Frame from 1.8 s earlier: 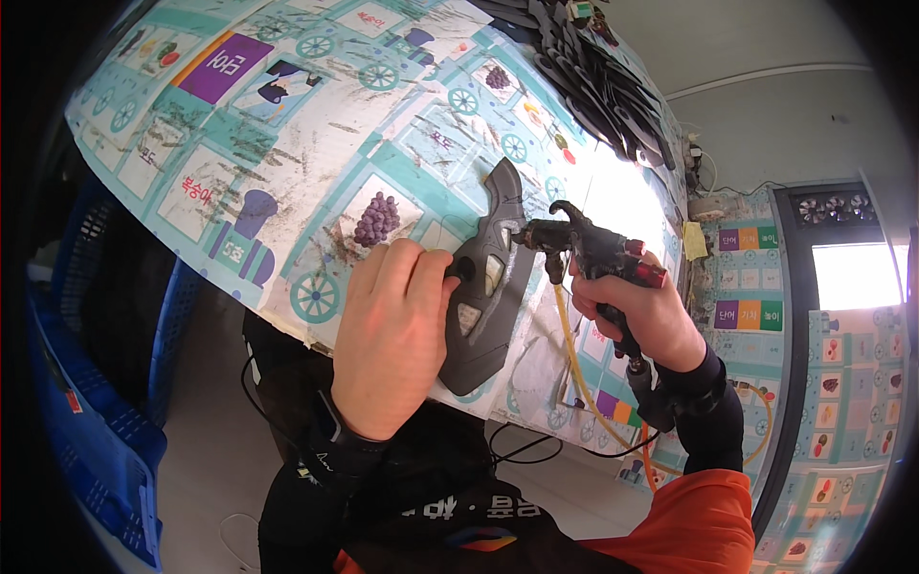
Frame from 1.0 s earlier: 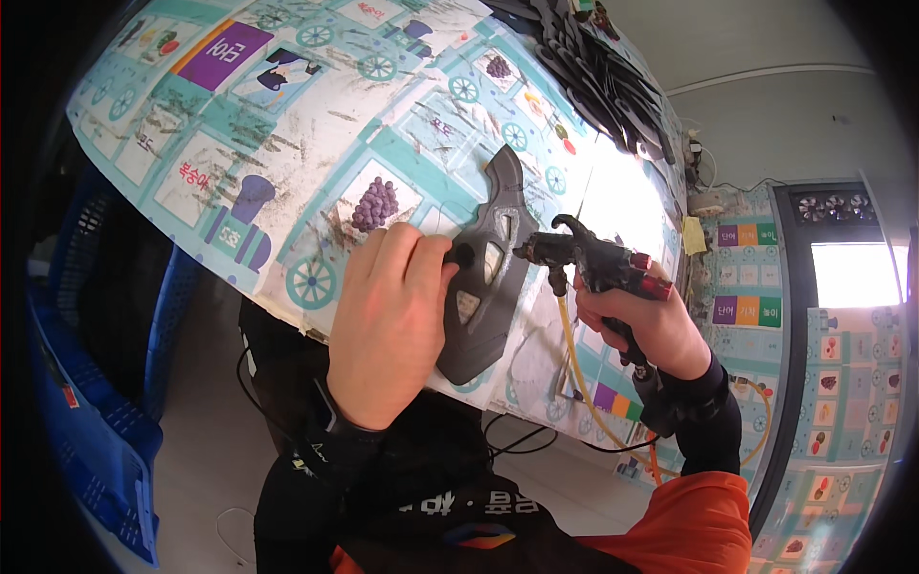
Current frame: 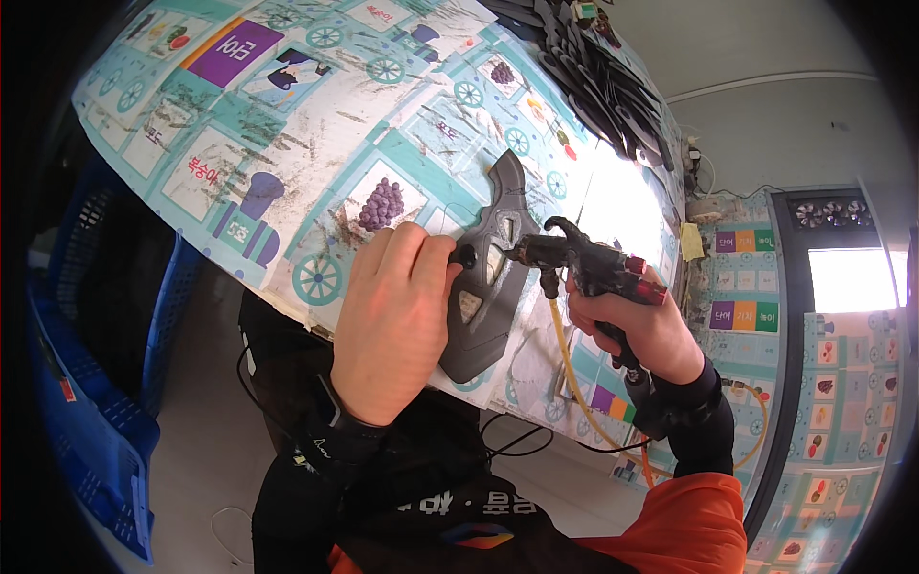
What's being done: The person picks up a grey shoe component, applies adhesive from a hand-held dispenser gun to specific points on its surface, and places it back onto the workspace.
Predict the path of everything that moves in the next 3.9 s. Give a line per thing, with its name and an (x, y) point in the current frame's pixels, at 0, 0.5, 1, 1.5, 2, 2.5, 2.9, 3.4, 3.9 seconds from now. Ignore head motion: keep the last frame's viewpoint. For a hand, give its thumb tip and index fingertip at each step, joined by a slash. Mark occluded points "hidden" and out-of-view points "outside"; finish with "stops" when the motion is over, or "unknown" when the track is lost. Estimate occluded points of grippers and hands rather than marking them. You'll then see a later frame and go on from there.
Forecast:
black and red adhesive spray gun: (595, 265) (589, 273) (581, 301) (583, 314) (569, 309) (560, 313) (559, 330) (563, 350) (650, 292)
grey shoe component with cutouts: (490, 276) (490, 275) (490, 274) (490, 273) (492, 272) (490, 271) (492, 273) (491, 273) (512, 270)
left hand: (448, 270)/(451, 249) (447, 271)/(450, 249) (450, 271)/(450, 250) (453, 268)/(448, 248) (422, 277)/(451, 242) (423, 278)/(452, 238) (425, 275)/(452, 238) (426, 273)/(450, 240) (467, 270)/(470, 238)
right hand: (582, 304)/(573, 290) (578, 312)/(567, 300) (571, 343)/(564, 328) (571, 351)/(567, 337) (560, 352)/(555, 336) (552, 358)/(541, 339) (555, 377)/(542, 357) (557, 394)/(548, 372) (651, 326)/(665, 281)

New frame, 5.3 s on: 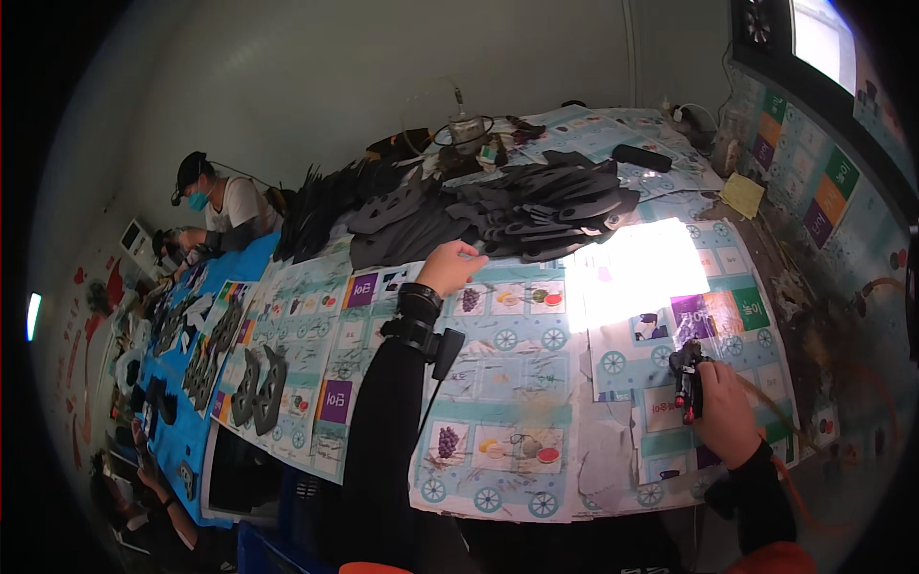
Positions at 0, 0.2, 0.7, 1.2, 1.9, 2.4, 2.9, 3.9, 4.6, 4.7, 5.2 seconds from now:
black and red adhesive spray gun: (688, 379) (688, 379) (690, 376) (674, 393) (571, 457) (571, 448) (571, 452) (589, 474) (601, 444) (595, 442) (604, 417)
grey shoe component with cutouts: hidden (529, 226) (467, 243) (527, 444) (531, 446) stops
left hand: (481, 258)/(471, 260) (518, 226)/(500, 235) (428, 250)/(423, 244) (487, 457)/(485, 443) (510, 461)/(492, 448) stops
right hand: (697, 408)/(702, 373) (696, 411)/(702, 376) (700, 402)/(704, 367) (690, 430)/(659, 409) (585, 486)/(572, 473) (578, 483)/(572, 460) (579, 487)/(573, 468) (601, 508)/(584, 482) (606, 482)/(602, 462) (601, 477)/(599, 463) (612, 455)/(606, 438)

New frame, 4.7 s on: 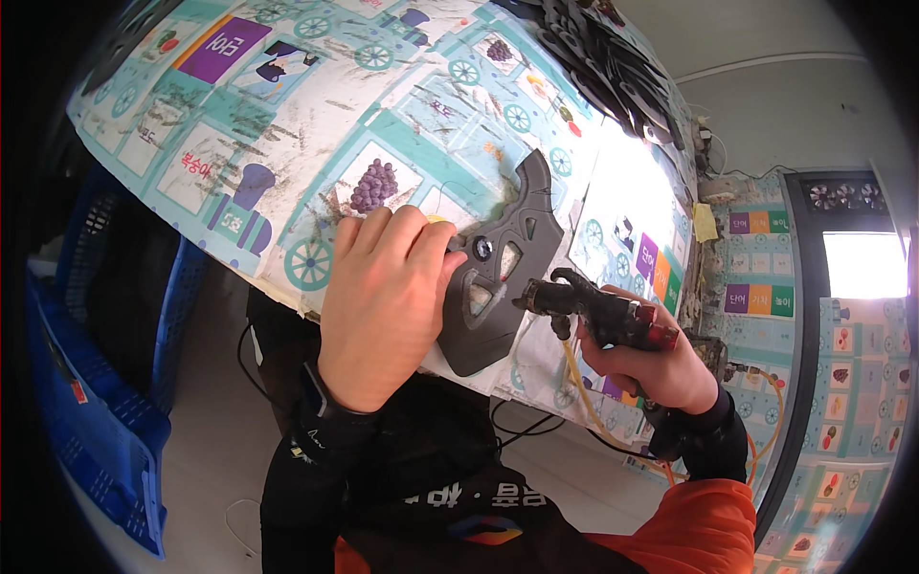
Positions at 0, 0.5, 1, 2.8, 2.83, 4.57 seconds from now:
black and red adhesive spray gun: (597, 310) (612, 287) (624, 267) (619, 270) (618, 270) (598, 300)
right hand: (588, 356)/(581, 336) (598, 334)/(592, 310) (611, 305)/(607, 298) (603, 308)/(596, 295) (603, 310)/(596, 297) (585, 344)/(579, 321)

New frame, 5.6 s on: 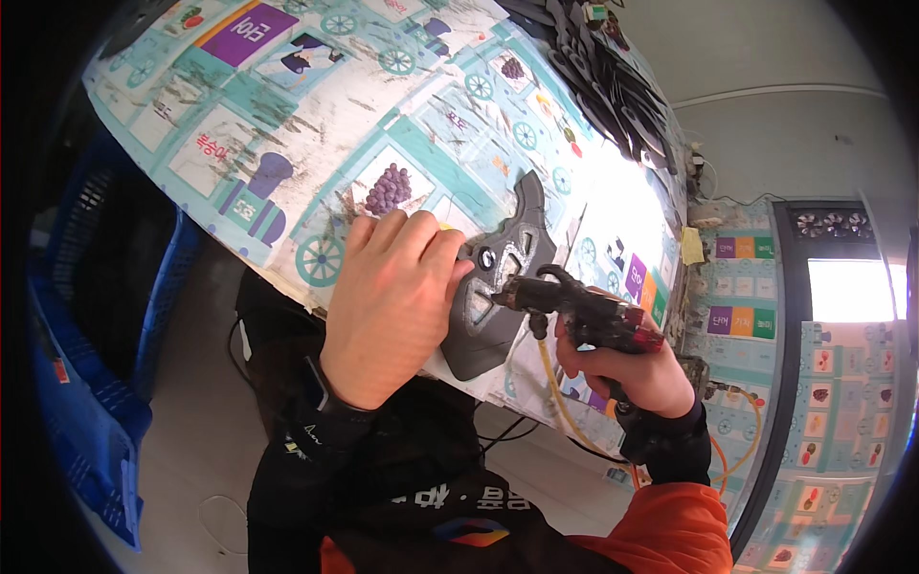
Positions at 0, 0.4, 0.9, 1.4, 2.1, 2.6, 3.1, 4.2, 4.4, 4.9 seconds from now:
black and red adhesive spray gun: (583, 309) (633, 300) (607, 336) (600, 343) (602, 342) (671, 354) (580, 350) (558, 347) (565, 339) (590, 325)
grey shoe component with cutouts: (504, 278) (491, 217) (169, 36) stops
grey shoe component with cutouts: hidden hidden hidden hidden (585, 54) (498, 269) stops
left hand: (457, 269)/(458, 244) (394, 220)/(390, 187) unknown
right hand: (576, 363)/(565, 337) (631, 334)/(648, 293) (604, 360)/(620, 335) (594, 373)/(617, 347) (599, 370)/(614, 347) (661, 392)/(652, 356) (586, 392)/(562, 367) (564, 387)/(552, 363) (567, 384)/(552, 337) (590, 379)/(572, 343)

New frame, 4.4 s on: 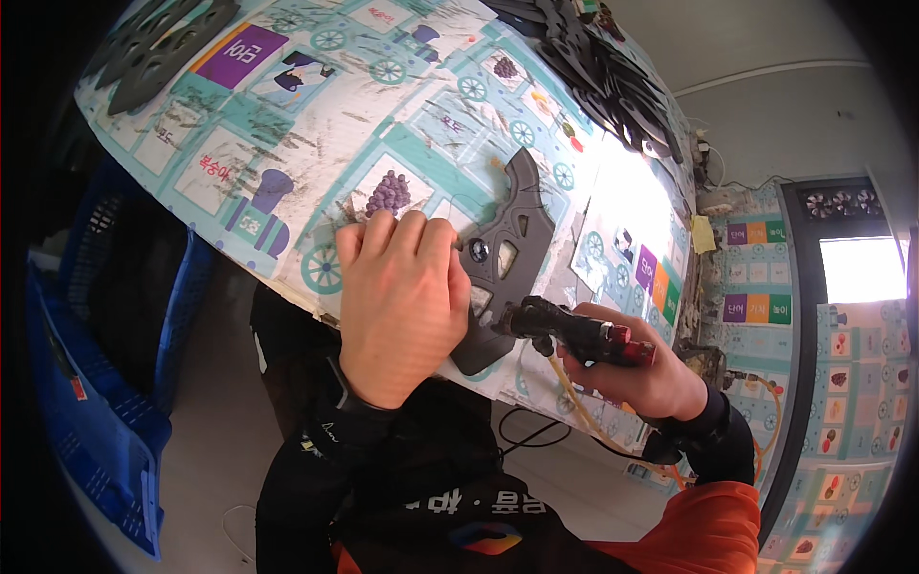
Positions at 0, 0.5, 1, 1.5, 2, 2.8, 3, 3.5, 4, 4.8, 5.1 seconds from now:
black and red adhesive spray gun: (574, 330) (599, 314) (625, 292) (591, 294) (595, 282) (610, 253) (612, 247) (613, 234) (606, 232) (609, 252) (615, 258)
right hand: (578, 375)/(561, 329) (601, 370)/(581, 334) (648, 334)/(612, 291) (598, 336)/(571, 295) (601, 328)/(582, 277) (605, 296)/(594, 273) (604, 292)/(593, 266) (611, 279)/(599, 263) (601, 275)/(594, 265) (607, 302)/(593, 278) (612, 308)/(599, 280)

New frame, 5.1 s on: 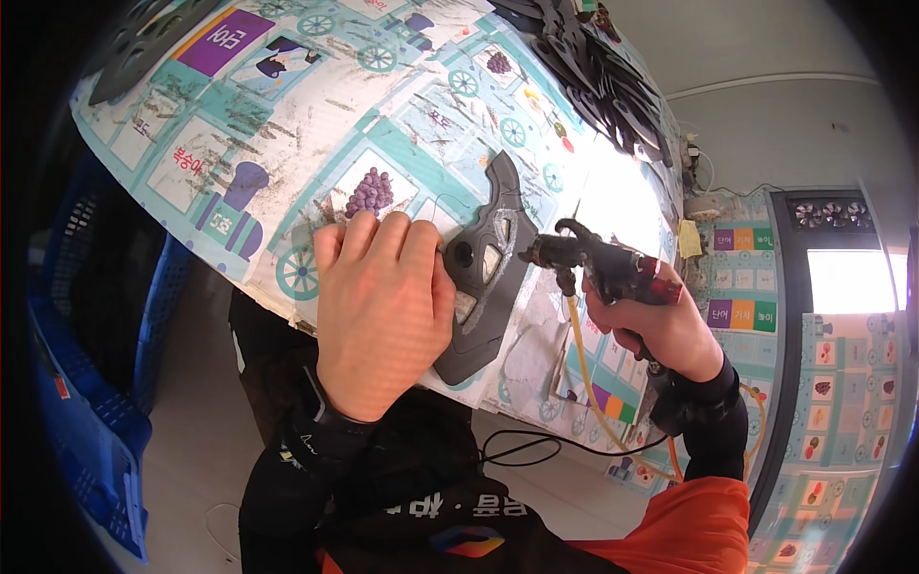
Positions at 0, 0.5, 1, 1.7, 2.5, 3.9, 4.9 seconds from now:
black and red adhesive spray gun: (606, 265) (599, 269) (586, 268) (582, 309) (559, 304) (630, 317) (603, 348)
grey shoe component with cutouts: (487, 273) (486, 273) (484, 273) (485, 275) (480, 273) (488, 277) outside
left hand: (427, 262)/(432, 245) (426, 263)/(431, 248) (433, 266)/(425, 254) (422, 257)/(433, 243) (402, 263)/(426, 240) (449, 260)/(453, 244) unknown
right hand: (601, 318)/(588, 288) (591, 319)/(577, 289) (579, 321)/(561, 281) (579, 363)/(567, 302) (559, 357)/(541, 305) (630, 350)/(638, 312) (595, 380)/(620, 351)

